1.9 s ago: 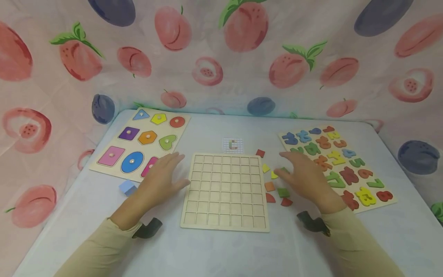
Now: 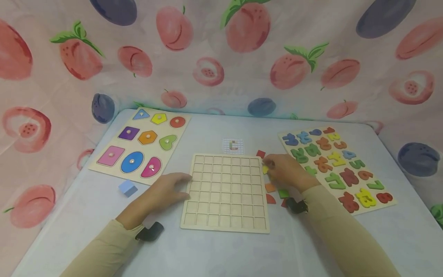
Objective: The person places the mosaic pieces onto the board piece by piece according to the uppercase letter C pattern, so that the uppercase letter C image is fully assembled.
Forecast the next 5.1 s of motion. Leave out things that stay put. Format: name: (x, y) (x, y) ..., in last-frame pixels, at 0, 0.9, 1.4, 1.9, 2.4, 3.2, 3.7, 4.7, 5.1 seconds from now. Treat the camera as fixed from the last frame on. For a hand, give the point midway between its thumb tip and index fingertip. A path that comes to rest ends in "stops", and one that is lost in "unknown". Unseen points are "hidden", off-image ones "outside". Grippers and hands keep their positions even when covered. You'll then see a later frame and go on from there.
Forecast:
yellow quarter-circle mosaic piece: (265, 169) (266, 166) (253, 161) (232, 161) (219, 165) (216, 168) stops
right hand: (267, 165) (269, 164) (256, 159) (234, 159) (221, 162) (219, 166) (218, 167) (247, 156) (261, 158)

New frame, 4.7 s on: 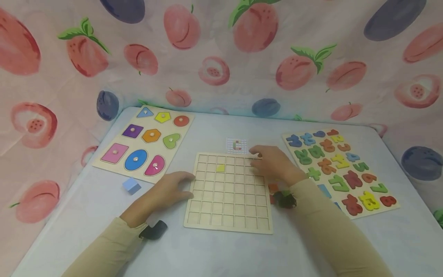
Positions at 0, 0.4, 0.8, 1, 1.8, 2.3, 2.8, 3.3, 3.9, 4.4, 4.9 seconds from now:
red square mosaic piece: (264, 155) (263, 155) (265, 154) (268, 156) (269, 158) (270, 158) (269, 158) (257, 159) (238, 165) (233, 167) (232, 168)
right hand: (251, 156) (265, 158) (268, 159) (271, 159) (272, 158) (272, 156) (272, 155) (259, 158) (239, 164) (235, 166) (233, 166)

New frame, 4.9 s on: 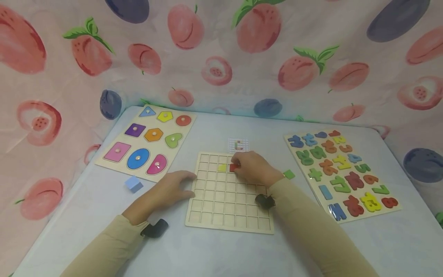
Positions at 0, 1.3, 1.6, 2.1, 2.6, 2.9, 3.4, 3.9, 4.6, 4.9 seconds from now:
right hand: (234, 166) (243, 161) (256, 164) (276, 172) (282, 174) (281, 174) (277, 171) stops

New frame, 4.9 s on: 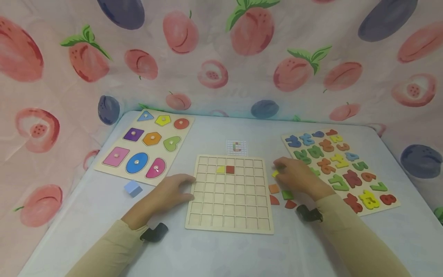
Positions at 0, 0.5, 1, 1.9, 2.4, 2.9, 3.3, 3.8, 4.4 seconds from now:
yellow quarter-circle mosaic piece: (276, 173) (275, 175) (274, 174) (274, 174) (274, 174) (270, 171) (260, 169) (248, 167) (244, 168)
right hand: (276, 169) (276, 173) (275, 172) (274, 172) (275, 172) (271, 168) (260, 167) (249, 165) (244, 166)

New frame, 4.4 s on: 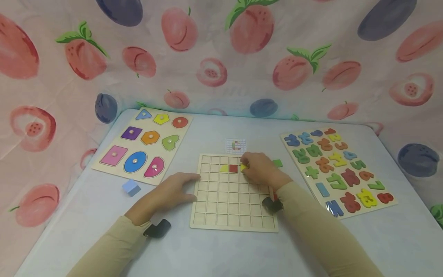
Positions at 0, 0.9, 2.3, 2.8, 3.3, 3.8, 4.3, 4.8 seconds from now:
right hand: (243, 165) (244, 167) (276, 167) stops

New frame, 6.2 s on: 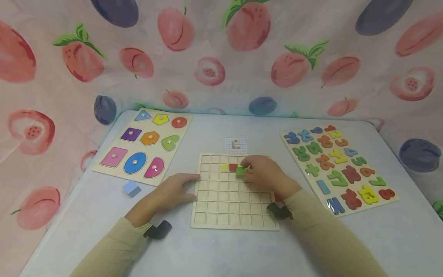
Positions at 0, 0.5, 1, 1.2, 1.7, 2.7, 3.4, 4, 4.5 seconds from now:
green square mosaic piece: (241, 172) (230, 175) (226, 176) stops
right hand: (244, 170) (232, 174) (230, 173) (229, 174) (228, 173) (225, 172) (225, 177) (239, 173) (266, 172)

